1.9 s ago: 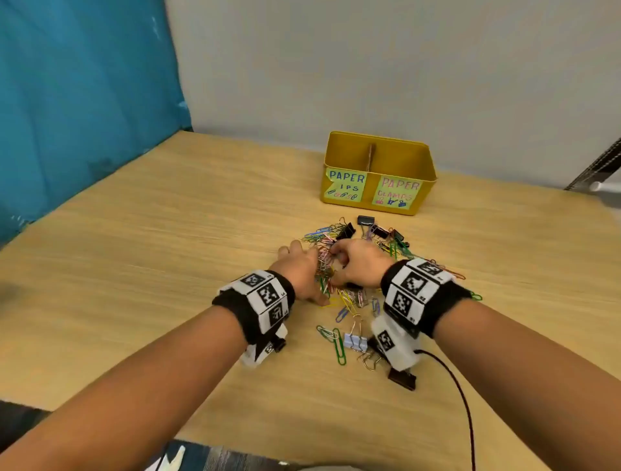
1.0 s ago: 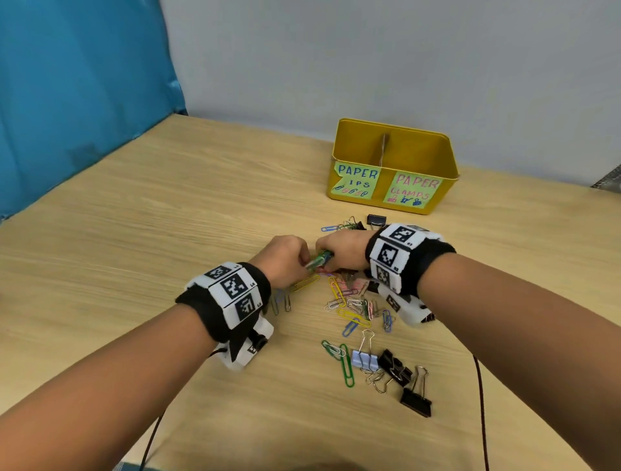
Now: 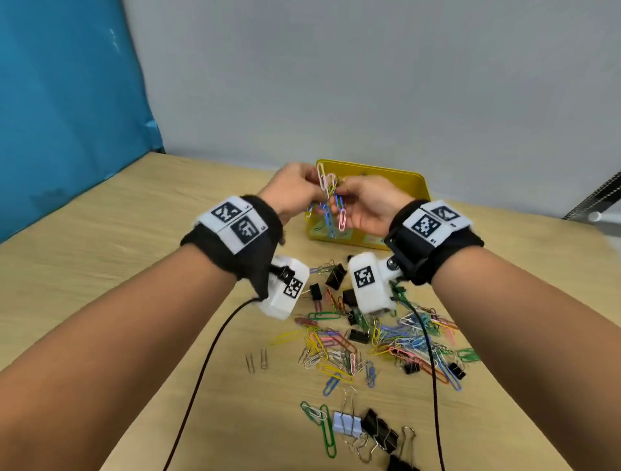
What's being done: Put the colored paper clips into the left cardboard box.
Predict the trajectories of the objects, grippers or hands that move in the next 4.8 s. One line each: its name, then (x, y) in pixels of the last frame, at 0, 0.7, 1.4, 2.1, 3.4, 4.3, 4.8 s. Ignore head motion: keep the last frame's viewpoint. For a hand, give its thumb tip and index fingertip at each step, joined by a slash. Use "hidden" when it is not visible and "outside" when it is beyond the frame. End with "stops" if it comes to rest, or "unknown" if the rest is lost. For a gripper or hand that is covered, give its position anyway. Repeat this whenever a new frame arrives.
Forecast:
bunch of colored paper clips: (330, 350) (330, 350) (330, 350) (319, 358) (324, 377) (343, 168) hidden
left hand: (320, 201)/(333, 190) (299, 231)/(312, 229) (282, 359)/(296, 354) (242, 355)/(259, 332) (308, 360)/(317, 341) (333, 173)/(333, 178) (343, 224)/(361, 228)
right hand: (338, 192)/(332, 189) (332, 211)/(322, 219) (312, 300)/(311, 297) (321, 322)/(297, 318) (329, 360)/(320, 335) (344, 182)/(344, 177) (374, 216)/(367, 213)

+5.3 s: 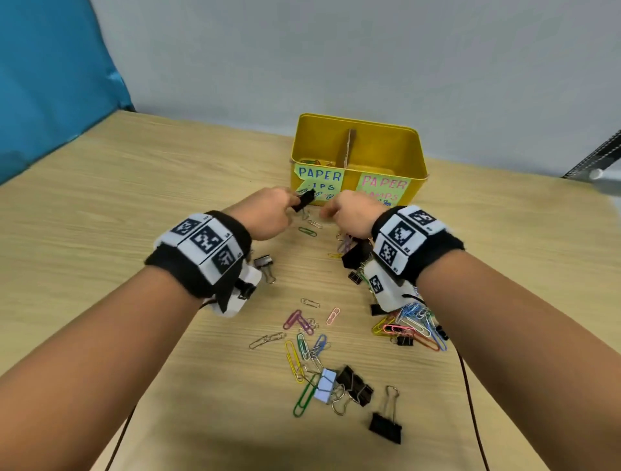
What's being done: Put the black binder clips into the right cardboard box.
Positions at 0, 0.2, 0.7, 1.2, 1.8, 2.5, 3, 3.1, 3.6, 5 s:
wide black binder clip: (304, 200) (260, 214) (237, 217) stops
large black binder clip: (355, 255) (355, 255) (355, 255) (355, 255) (355, 255) (355, 255) (362, 264) (362, 261) hidden (298, 216)
tiny black binder clip: hidden hidden hidden (383, 221) (385, 229) (399, 229) (395, 239) (400, 235) (407, 231) (407, 231)
left hand: (290, 213)/(300, 196) (249, 233)/(251, 224) (342, 299)/(352, 257) (321, 252)/(335, 236) (348, 250)/(358, 233) (335, 244)/(318, 257) (351, 270)/(366, 253) (355, 283)/(370, 241) (352, 223)/(339, 221) (352, 251)/(357, 247)
right hand: (339, 214)/(320, 211) (327, 244)/(305, 235) (363, 230)/(337, 228) (398, 224)/(373, 214) (396, 226)/(389, 224) (419, 220)/(405, 207) (395, 236)/(389, 234) (403, 225)/(398, 224) (394, 252)/(399, 248) (361, 260)/(379, 256)

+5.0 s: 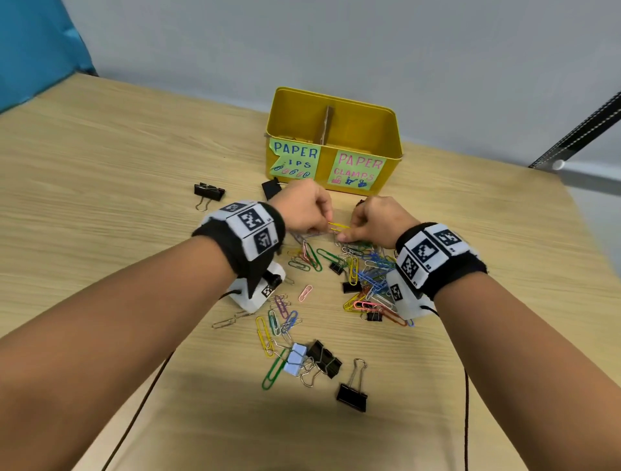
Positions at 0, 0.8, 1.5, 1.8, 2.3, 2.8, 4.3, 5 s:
small black binder clip: (351, 287) (351, 287) (351, 287) (351, 287) (339, 308) hidden (249, 207) (253, 211)
left hand: (326, 229)/(331, 224) (345, 269)/(334, 253) (296, 264)/(307, 246) (305, 305)/(304, 253) (352, 303)/(347, 271) (336, 302)/(313, 285) (250, 217)/(248, 198) (252, 287)/(272, 283)
right hand: (335, 239)/(353, 235) (356, 227)/(354, 240) (358, 246)/(362, 245) (335, 286)/(350, 274) (368, 266)/(364, 261) (351, 244)/(346, 235) (305, 233)/(288, 229) (339, 224)/(318, 216)

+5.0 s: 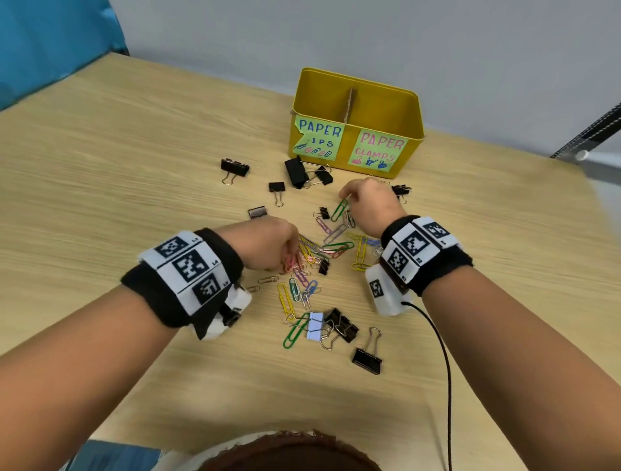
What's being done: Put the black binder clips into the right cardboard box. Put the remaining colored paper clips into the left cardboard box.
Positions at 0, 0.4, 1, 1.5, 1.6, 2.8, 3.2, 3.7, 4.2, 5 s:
large bunch of colored paper clips: (396, 257) (396, 257) (396, 257) (390, 255) (384, 257) (375, 270) (371, 262) (371, 256) (357, 267) (357, 267)
light blue binder clip: (314, 325) (314, 325) (314, 325) (314, 325) (314, 325) (314, 325) (314, 325) (314, 325) (314, 325) (345, 320)
left hand: (275, 257)/(293, 255) (274, 231)/(295, 215) (294, 203)/(318, 193) (320, 212)/(347, 192) (328, 232)/(353, 212) (373, 342)/(365, 339) (389, 318)/(402, 301) (372, 309)/(395, 286) (267, 316)/(260, 299) (312, 305)/(300, 303)
right hand: (359, 201)/(338, 194) (352, 241)/(339, 235) (357, 196)/(338, 187) (399, 218)/(376, 218) (380, 233)/(358, 229) (405, 344)/(409, 344) (408, 271)/(406, 277) (462, 286)/(453, 276) (406, 313)/(410, 296) (345, 306)/(367, 323)

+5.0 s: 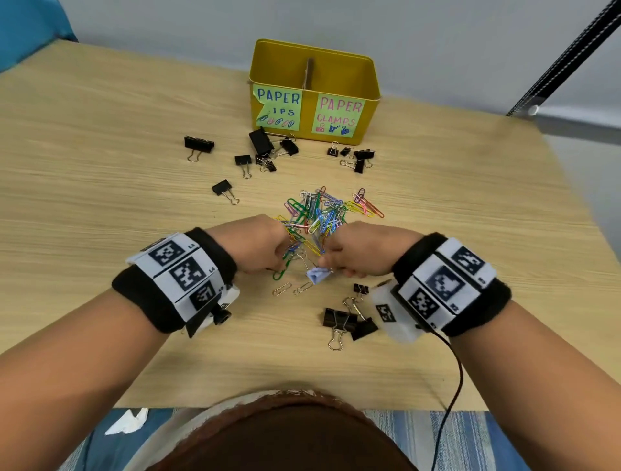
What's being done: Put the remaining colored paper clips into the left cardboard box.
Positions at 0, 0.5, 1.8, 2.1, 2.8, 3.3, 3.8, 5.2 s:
large bunch of colored paper clips: (318, 214) (318, 214) (320, 217) (322, 170) (287, 74) (275, 85) (275, 85) hidden
light blue binder clip: (318, 274) (342, 306) stops
left hand: (287, 265)/(274, 263) (306, 290)/(287, 288) (298, 213)/(312, 203) (299, 167)/(311, 158) (282, 64)/(281, 63) (267, 162)/(278, 140) (275, 177)/(279, 145) (208, 263)/(232, 248)
right hand: (316, 260)/(338, 273) (369, 286)/(372, 280) (327, 226)/(322, 213) (333, 180)/(330, 163) (287, 63)/(285, 60) (302, 156)/(290, 164) (298, 136)/(272, 126) (326, 217)/(299, 209)

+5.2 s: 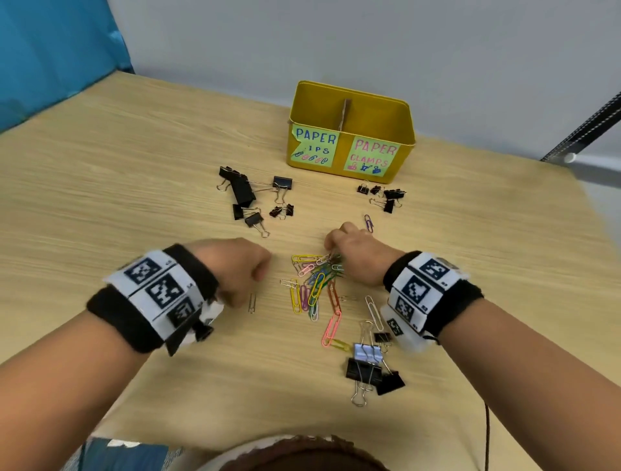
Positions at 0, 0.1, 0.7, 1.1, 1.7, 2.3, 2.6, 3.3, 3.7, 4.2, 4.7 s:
bunch of colored paper clips: (314, 284) (313, 285) (324, 290) (339, 292) (330, 282) (330, 281) (327, 260) (335, 85) hidden hidden hidden
left hand: (235, 296)/(259, 281) (251, 298)/(266, 288) (308, 298)/(318, 271) (338, 332)/(330, 276) (324, 318)/(320, 258) (319, 286)/(323, 274) (313, 271)/(318, 272) (320, 99)/(321, 90) (319, 104)/(319, 85) (321, 291)/(320, 254) (322, 279)/(318, 270)
right hand: (354, 257)/(326, 245) (343, 268)/(320, 263) (357, 269)/(337, 258) (357, 307)/(350, 272) (339, 300)/(340, 247) (325, 294)/(327, 270) (327, 267)/(333, 259) (333, 91)/(335, 95) (339, 96)/(333, 96) (330, 293)/(334, 263) (331, 278)/(333, 266)

